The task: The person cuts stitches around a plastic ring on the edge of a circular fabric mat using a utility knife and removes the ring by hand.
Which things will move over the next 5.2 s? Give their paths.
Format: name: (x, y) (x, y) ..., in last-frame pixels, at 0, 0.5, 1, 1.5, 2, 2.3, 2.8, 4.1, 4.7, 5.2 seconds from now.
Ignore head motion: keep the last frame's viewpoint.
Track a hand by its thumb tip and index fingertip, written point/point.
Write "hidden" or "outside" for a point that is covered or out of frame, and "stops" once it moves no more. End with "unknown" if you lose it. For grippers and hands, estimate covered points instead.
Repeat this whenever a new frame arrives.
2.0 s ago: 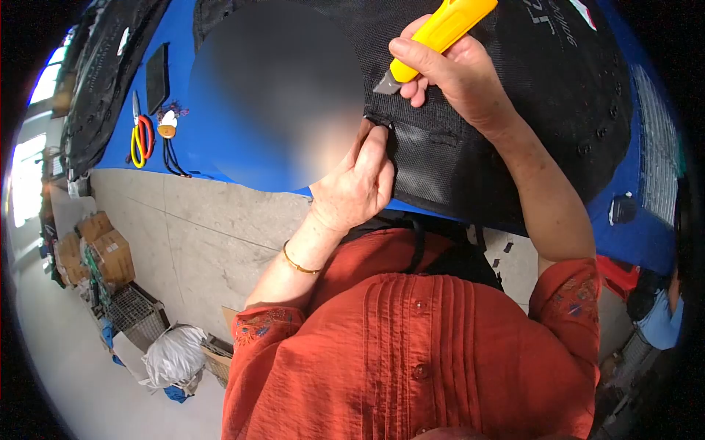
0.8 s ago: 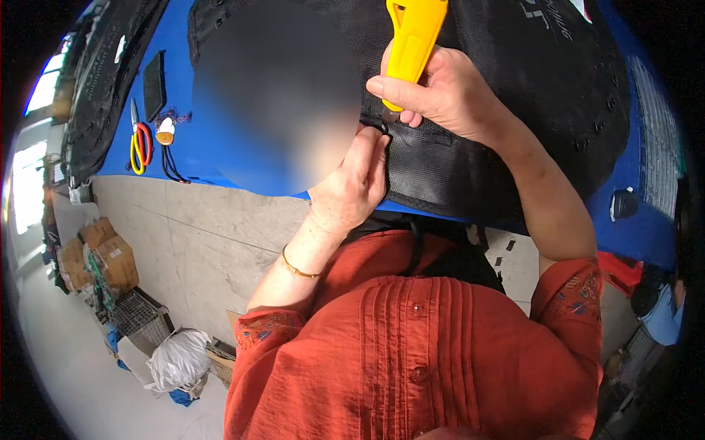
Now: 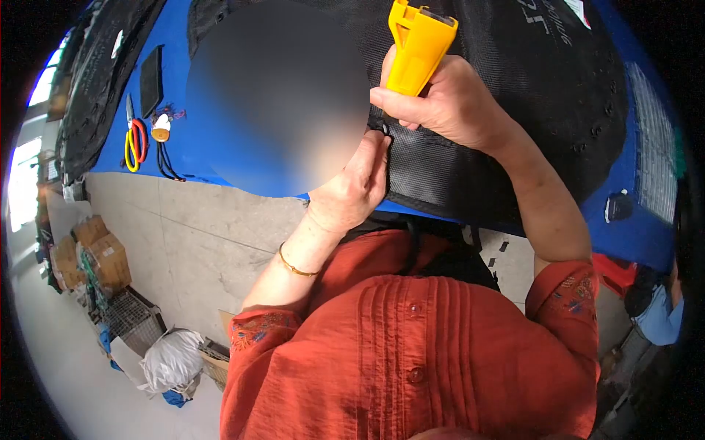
yellow utility knife: (418, 51) (414, 60) (415, 54) (402, 48) (410, 53) (418, 53) (416, 56) (436, 39) (447, 61) (456, 77)
left hand: (384, 144)/(380, 135) (382, 142)/(379, 135) (382, 143)/(379, 136) (381, 144)/(379, 137) (383, 144)/(380, 137) (383, 143)/(380, 138) (382, 145)/(379, 139) (368, 147)/(376, 127) (370, 148)/(374, 131) (374, 146)/(376, 131)
right hand: (376, 101)/(390, 99) (364, 103)/(375, 97) (366, 98)/(379, 95) (358, 105)/(370, 96) (363, 98)/(374, 95) (365, 99)/(371, 96) (363, 100)/(373, 100) (388, 65)/(383, 58) (381, 68)/(386, 57) (411, 78)/(392, 53)

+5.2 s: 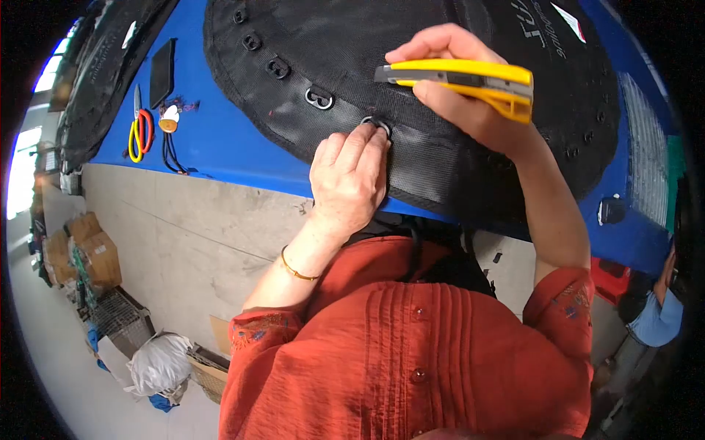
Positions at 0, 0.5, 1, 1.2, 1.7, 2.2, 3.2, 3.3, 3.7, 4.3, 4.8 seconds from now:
yellow utility knife: (463, 81) (443, 122) (457, 127) (473, 127) (445, 126) (460, 121) (483, 65) (482, 70) (456, 102) (437, 97) (438, 100)
black plastic ring: (377, 125) (380, 127) (380, 128) (380, 126) (379, 126) (378, 127) (372, 121) (372, 121) (369, 142) (362, 157) (363, 158)
left hand: (381, 146)/(385, 131) (384, 145)/(385, 133) (386, 146)/(384, 134) (387, 144)/(385, 134) (382, 143)/(383, 135) (381, 144)/(381, 135) (378, 135)/(371, 114) (378, 138)/(372, 115) (374, 157)/(363, 140) (358, 163)/(360, 151) (357, 157)/(362, 149)
right hand: (423, 81)/(407, 57) (408, 130)/(393, 109) (426, 129)/(414, 112) (433, 128)/(425, 112) (406, 123)/(399, 107) (420, 123)/(414, 110) (468, 63)/(455, 43) (461, 68)/(452, 47) (435, 99)/(436, 74) (441, 99)/(422, 78) (453, 93)/(432, 71)

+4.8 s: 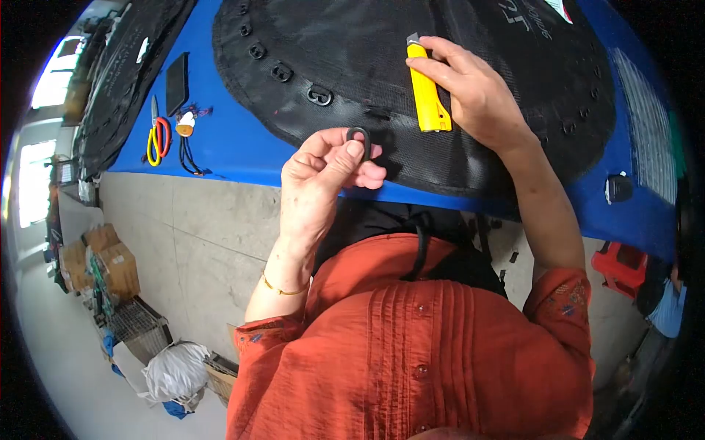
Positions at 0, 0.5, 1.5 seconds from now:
black plastic ring: (359, 143) (384, 140) (419, 152)
left hand: (353, 142)/(359, 136) (369, 138)/(383, 135) (410, 151)/(404, 154)
right hand: (441, 80)/(418, 61) (410, 138)/(402, 132) (427, 179)/(436, 157)

